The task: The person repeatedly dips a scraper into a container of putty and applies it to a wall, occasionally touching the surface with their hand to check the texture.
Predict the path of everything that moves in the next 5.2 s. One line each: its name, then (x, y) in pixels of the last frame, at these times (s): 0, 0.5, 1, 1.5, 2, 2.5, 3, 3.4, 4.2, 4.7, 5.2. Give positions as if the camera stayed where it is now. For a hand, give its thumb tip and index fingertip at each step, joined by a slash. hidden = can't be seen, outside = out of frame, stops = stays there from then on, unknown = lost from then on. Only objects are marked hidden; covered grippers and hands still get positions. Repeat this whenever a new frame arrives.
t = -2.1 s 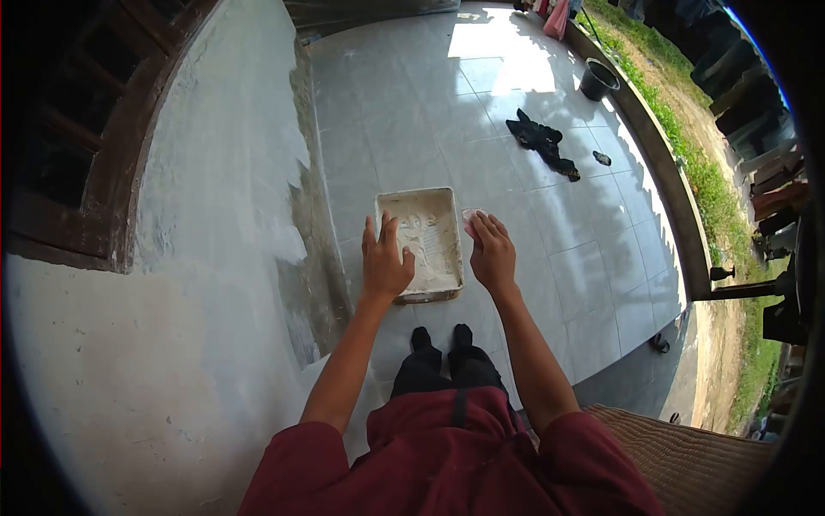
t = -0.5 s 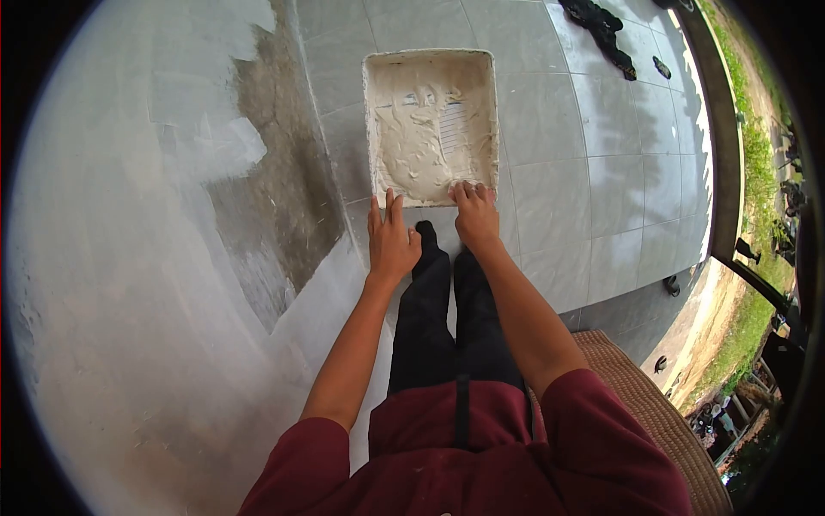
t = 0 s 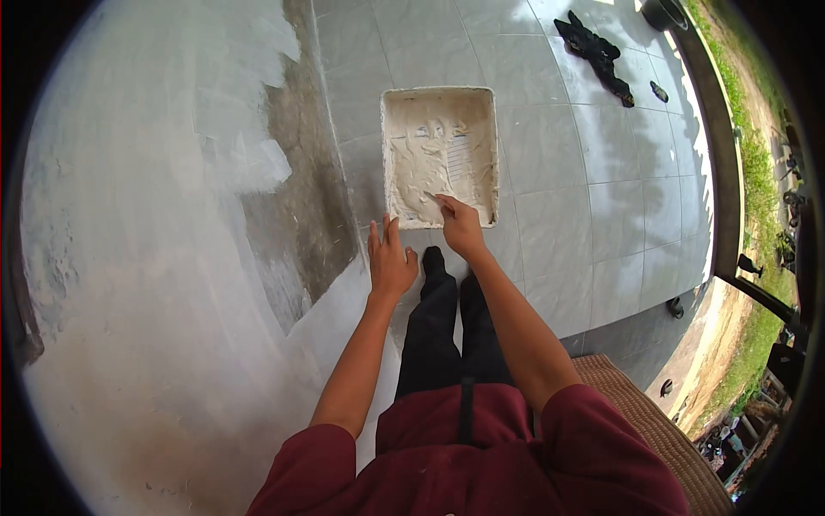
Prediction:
pink plastic putty scraper: (441, 203) (469, 191) (447, 186) outside hidden hidden hidden hidden hidden hidden hidden
left hand: (407, 250)/(394, 218) (394, 242)/(368, 206) (291, 292)/(197, 259) unknown
right hand: (443, 208)/(437, 196) (476, 191)/(459, 178) (501, 190)/(428, 138) unknown

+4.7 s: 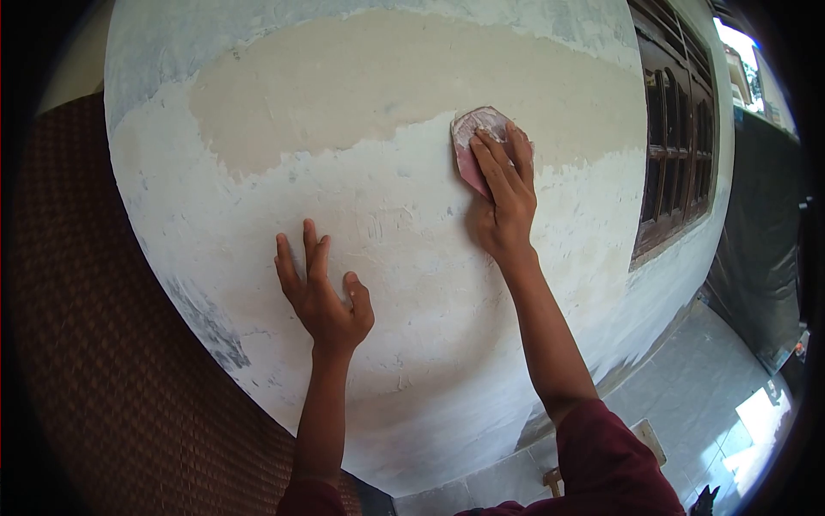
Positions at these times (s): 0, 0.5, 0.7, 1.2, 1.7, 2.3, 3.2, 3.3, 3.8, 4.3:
pink plastic putty scraper: (489, 151) (499, 156) (496, 150) (509, 157) (491, 170) (500, 179) (487, 173) (496, 183) (495, 186) (493, 174)
right hand: (498, 183)/(477, 140) (505, 187)/(485, 150) (500, 182)/(478, 146) (512, 188)/(490, 148) (493, 204)/(482, 155) (498, 208)/(483, 166) (487, 205)/(469, 164) (492, 211)/(477, 168) (492, 218)/(476, 175) (488, 205)/(473, 164)

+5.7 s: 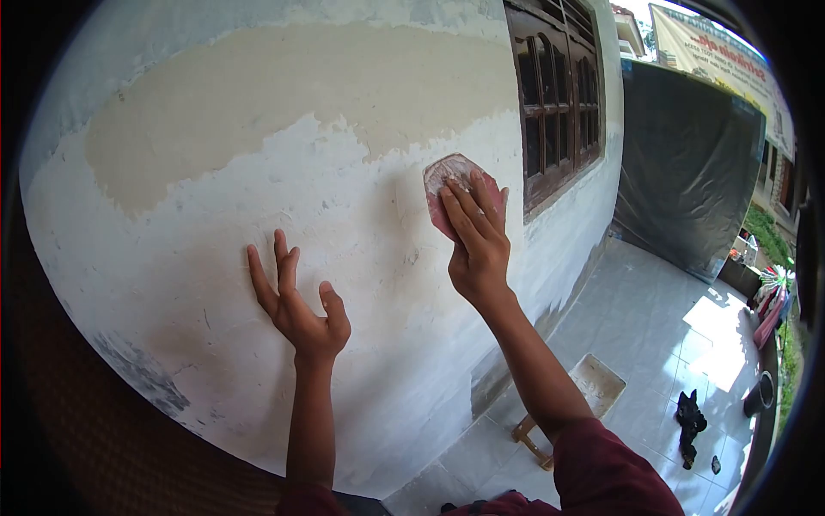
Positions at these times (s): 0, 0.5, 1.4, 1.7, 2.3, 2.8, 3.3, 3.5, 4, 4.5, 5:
pink plastic putty scraper: (462, 196) (617, 217) (677, 317) (640, 363) (585, 420) (577, 411) (574, 422) (579, 413) (565, 408) (578, 421) (566, 402)
left hand: (322, 278)/(296, 248) (509, 259)/(497, 223) (617, 320)/(624, 293) (591, 352)/(601, 330) (560, 404)/(572, 388) (548, 413)/(559, 399) (549, 412)/(558, 397) (550, 411)/(558, 397) (547, 409)/(555, 395) (549, 411)/(555, 397) (546, 401)/(554, 384)
right hand: (462, 226)/(442, 192) (611, 239)/(607, 208) (671, 331)/(673, 308) (634, 375)/(639, 354) (580, 425)/(585, 413) (571, 417)/(573, 405) (568, 428)/(569, 417) (571, 420)/(575, 408) (558, 415)/(561, 403) (571, 426)/(576, 415) (563, 406)/(565, 397)

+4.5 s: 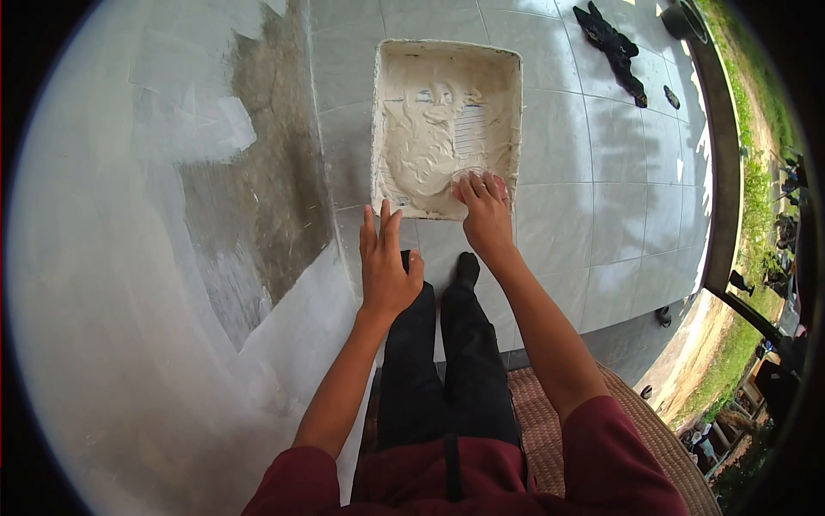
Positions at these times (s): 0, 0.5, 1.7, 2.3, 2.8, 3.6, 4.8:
pink plastic putty scraper: (477, 188) (427, 205) hidden hidden hidden hidden hidden
left hand: (410, 251)/(396, 210) (388, 262)/(367, 216) unknown
right hand: (472, 207)/(462, 180) (429, 217)/(417, 196) unknown

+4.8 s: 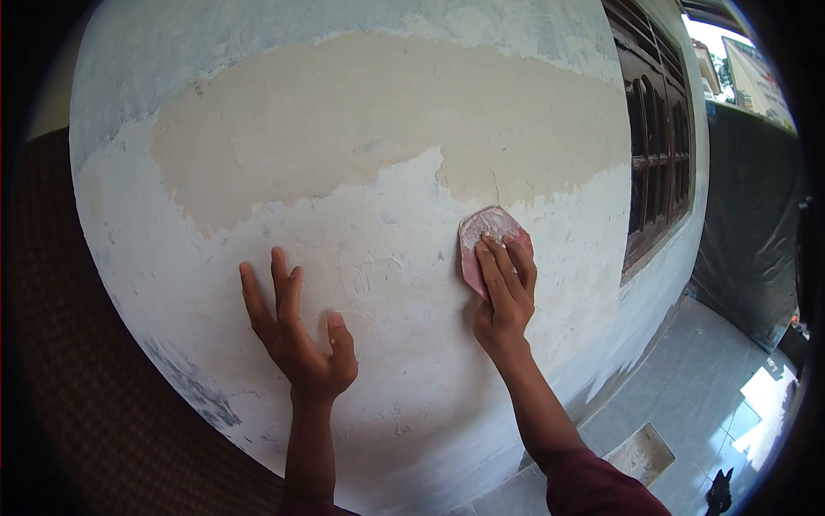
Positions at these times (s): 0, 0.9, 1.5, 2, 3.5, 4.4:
pink plastic putty scraper: (494, 250) (478, 219) (493, 181) (496, 281) (445, 199) (446, 207)
right hand: (494, 279)/(481, 242) (479, 259)/(464, 219) (500, 216)/(479, 175) (492, 306)/(482, 268) (453, 239)/(429, 188) (448, 242)/(422, 204)

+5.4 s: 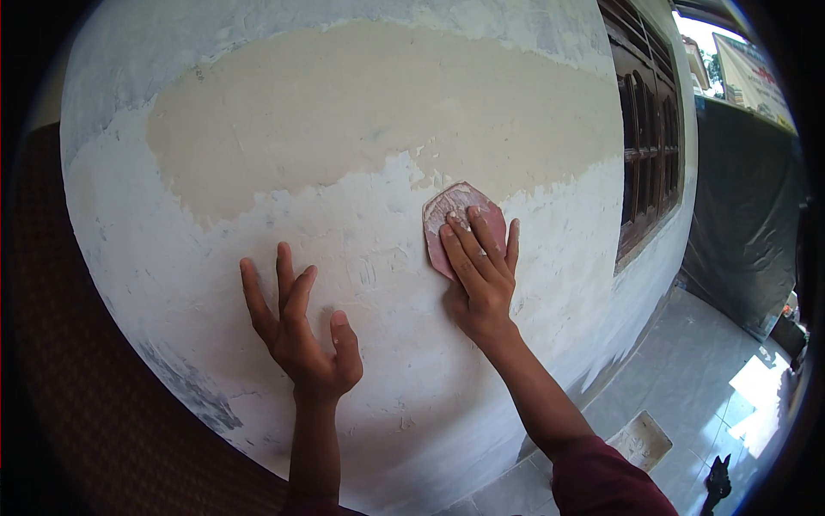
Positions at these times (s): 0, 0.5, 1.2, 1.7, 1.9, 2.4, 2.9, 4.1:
pink plastic putty scraper: (463, 231) (447, 177) (474, 219) (469, 247) (476, 194) (481, 244) (460, 218) (451, 172)
right hand: (466, 265)/(442, 229) (454, 213)/(425, 178) (468, 248)/(447, 222) (470, 271)/(446, 247) (475, 231)/(454, 196) (475, 270)/(453, 244) (464, 245)/(437, 228) (455, 209)/(428, 178)

